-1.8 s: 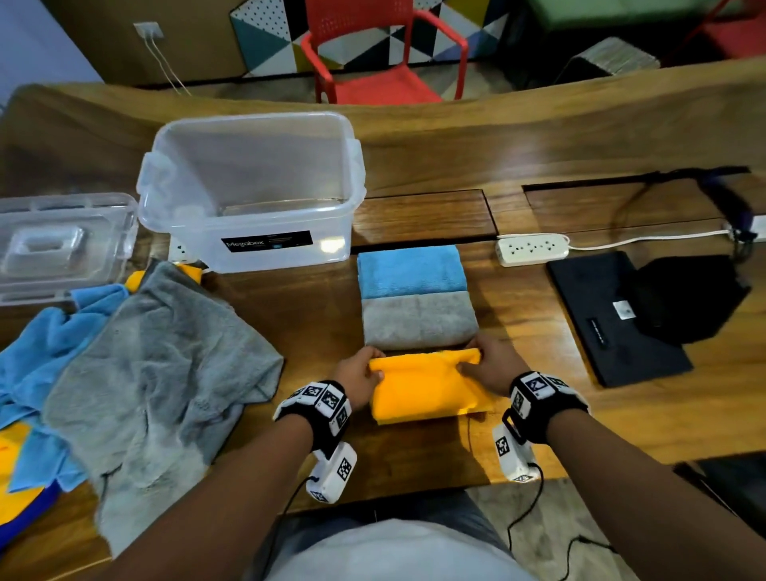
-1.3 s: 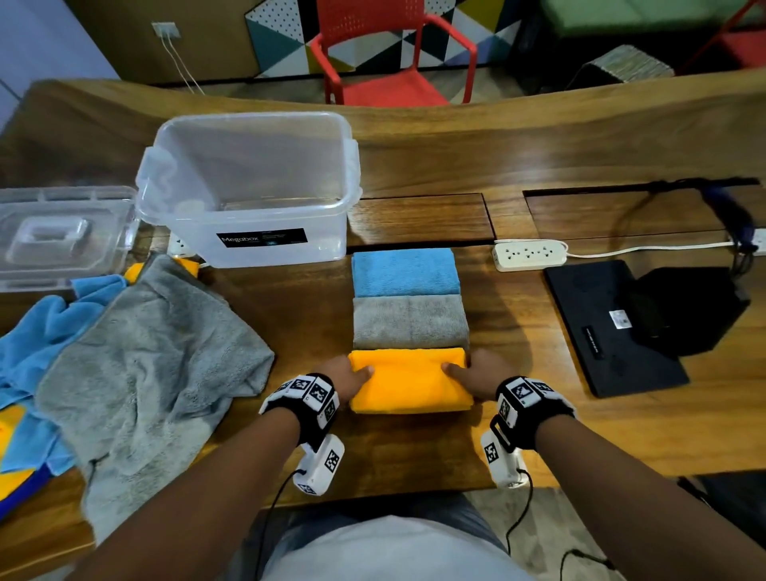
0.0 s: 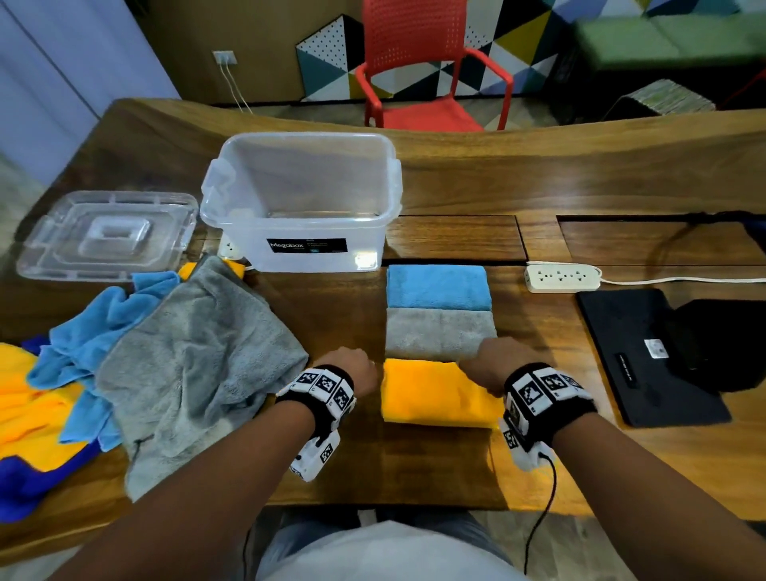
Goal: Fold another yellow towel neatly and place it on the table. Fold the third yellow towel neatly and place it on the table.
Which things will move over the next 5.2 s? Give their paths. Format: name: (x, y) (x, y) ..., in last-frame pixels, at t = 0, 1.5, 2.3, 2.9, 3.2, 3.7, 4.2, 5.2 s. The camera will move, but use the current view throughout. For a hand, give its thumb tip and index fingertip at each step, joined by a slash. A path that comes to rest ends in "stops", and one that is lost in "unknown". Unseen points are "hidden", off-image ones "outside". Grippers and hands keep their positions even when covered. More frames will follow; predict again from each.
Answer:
yellow towel: (33, 410) outside outside (271, 342) (278, 345) (271, 346) (250, 350) (161, 273)
left hand: (373, 362)/(356, 377) (4, 395)/outside outside (202, 400)/(224, 377) (219, 397)/(225, 379) (209, 397)/(227, 384) (201, 372)/(213, 360) (90, 204)/(104, 211)
right hand: (462, 360)/(482, 363) (1, 431)/(30, 410) (132, 91)/(139, 122) (306, 392)/(314, 388) (304, 405)/(309, 400) (301, 403)/(306, 394) (319, 380)/(320, 365) (319, 237)/(329, 245)

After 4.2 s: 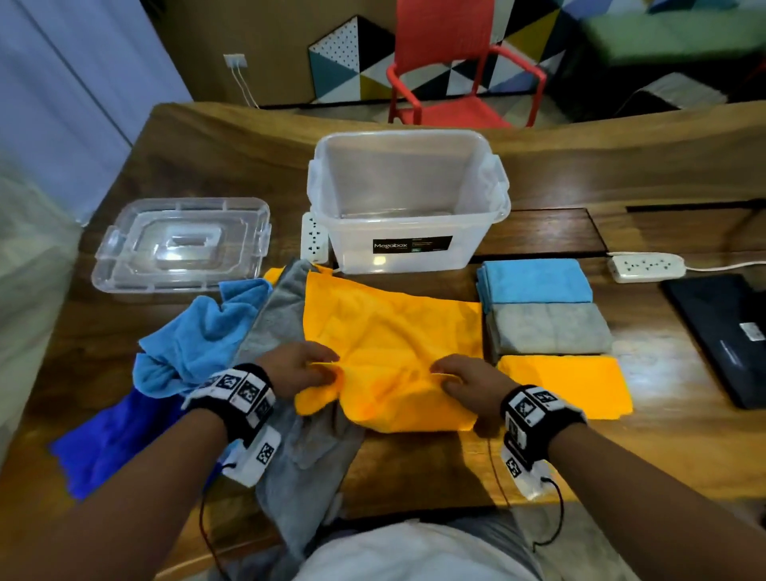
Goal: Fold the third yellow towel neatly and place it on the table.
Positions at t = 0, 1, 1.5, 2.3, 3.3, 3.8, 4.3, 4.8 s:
yellow towel: (393, 353) (377, 275) (359, 319) (374, 373) (374, 370) (373, 373) (374, 372) (369, 383)
left hand: (330, 379)/(334, 366) (244, 209)/(260, 215) (270, 304)/(280, 327) (277, 387)/(277, 403) (278, 378)/(263, 389) (296, 314)/(289, 307) (298, 291)/(300, 283) (280, 316)/(287, 312)
right hand: (444, 381)/(434, 366) (504, 232)/(496, 241) (475, 310)/(465, 318) (469, 407)/(468, 407) (471, 397)/(468, 394) (449, 338)/(449, 322) (458, 317)/(455, 311) (454, 328)/(454, 318)

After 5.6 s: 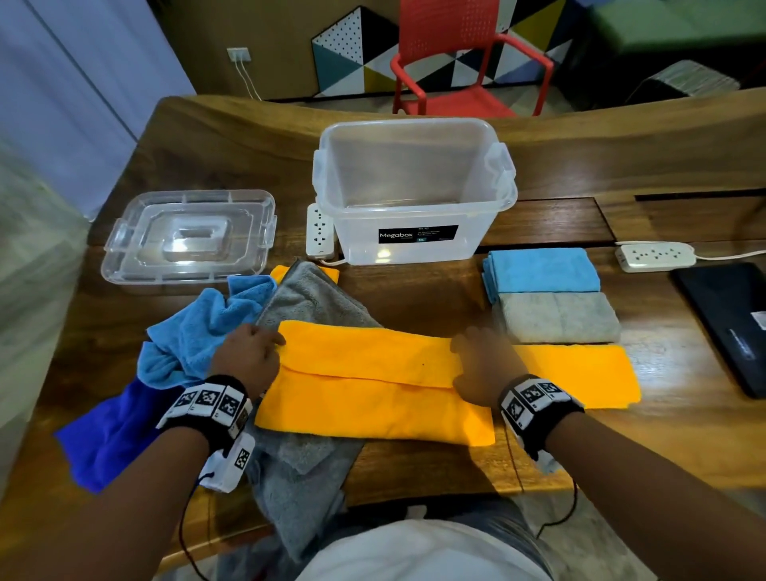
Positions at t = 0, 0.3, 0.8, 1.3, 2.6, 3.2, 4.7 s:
left hand: (273, 351)/(285, 345) (345, 394)/(337, 345) (343, 404)/(320, 365) (339, 389)/(335, 366) (344, 397)/(339, 362) (345, 404)/(340, 359) (385, 388)/(377, 343)
right hand: (456, 377)/(453, 347) (411, 418)/(418, 358) (420, 416)/(420, 363) (455, 381)/(442, 363) (465, 403)/(467, 375) (490, 435)/(482, 398) (398, 407)/(400, 346)

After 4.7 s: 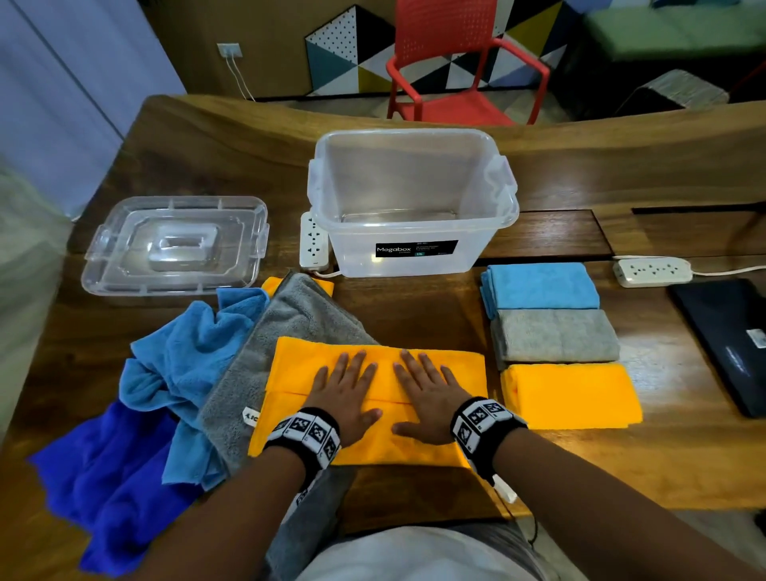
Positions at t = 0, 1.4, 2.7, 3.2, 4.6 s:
yellow towel: (378, 400) (415, 382) (429, 404) (430, 399) (425, 382)
left hand: (381, 409)/(372, 360) (399, 280)/(410, 269) (387, 516)/(408, 496) (390, 482)/(393, 469) (384, 424)/(371, 412)
right hand: (394, 428)/(396, 363) (458, 407)/(469, 377) (503, 477)/(483, 456) (498, 471)/(479, 457) (480, 424)/(478, 390)

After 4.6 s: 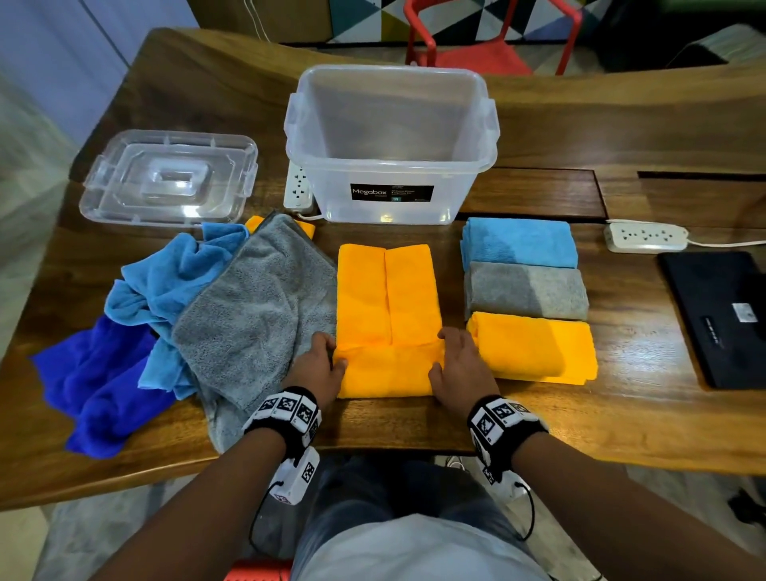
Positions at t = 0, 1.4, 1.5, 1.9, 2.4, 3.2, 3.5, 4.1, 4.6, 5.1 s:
yellow towel: (388, 323) (390, 337) (392, 344) (389, 339) (389, 336) (390, 333) (389, 333) (394, 345) (396, 358) (393, 351)
left hand: (344, 358)/(333, 346) (348, 408)/(371, 382) (351, 403)/(367, 388) (347, 355)/(347, 353) (346, 362)/(348, 338) (347, 361)/(352, 325) (383, 390)/(378, 343) (367, 407)/(372, 362) (368, 392)/(372, 375) (359, 346)/(360, 333)
right hand: (436, 366)/(439, 336) (429, 395)/(408, 373) (431, 404)/(413, 380) (422, 384)/(422, 352) (438, 366)/(431, 331) (410, 388)/(392, 353) (406, 391)/(400, 350) (422, 390)/(401, 355) (419, 390)/(415, 375) (422, 369)/(422, 339)

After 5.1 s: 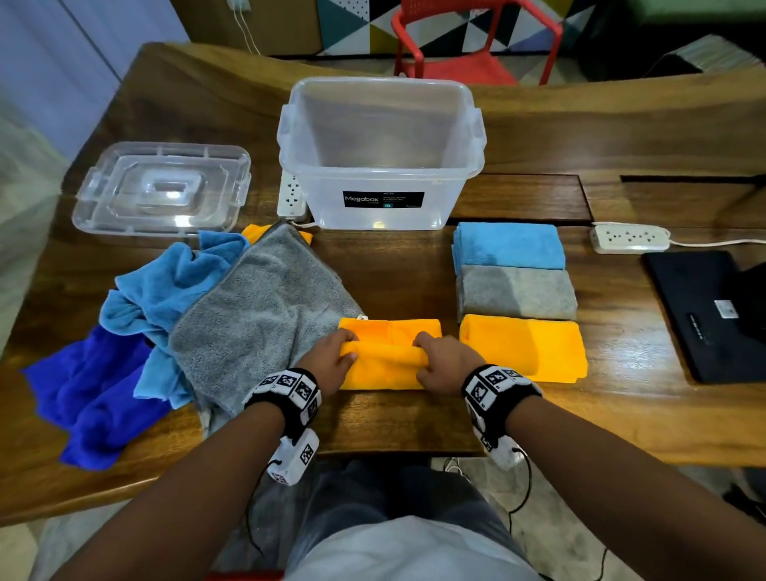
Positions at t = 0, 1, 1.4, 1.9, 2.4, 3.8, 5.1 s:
yellow towel: (388, 355) (388, 344) (386, 338) (388, 333) (385, 336) (398, 313) (524, 341)
left hand: (354, 350)/(355, 338) (363, 325)/(365, 313) (362, 321)/(367, 308) (381, 322)/(384, 298) (373, 337)/(367, 304) (378, 325)/(386, 294) (499, 313)/(498, 300)
right hand: (418, 371)/(416, 342) (422, 331)/(411, 318) (413, 325)/(402, 305) (390, 345)/(390, 314) (394, 355)/(401, 312) (432, 314)/(411, 293) (561, 326)/(563, 288)

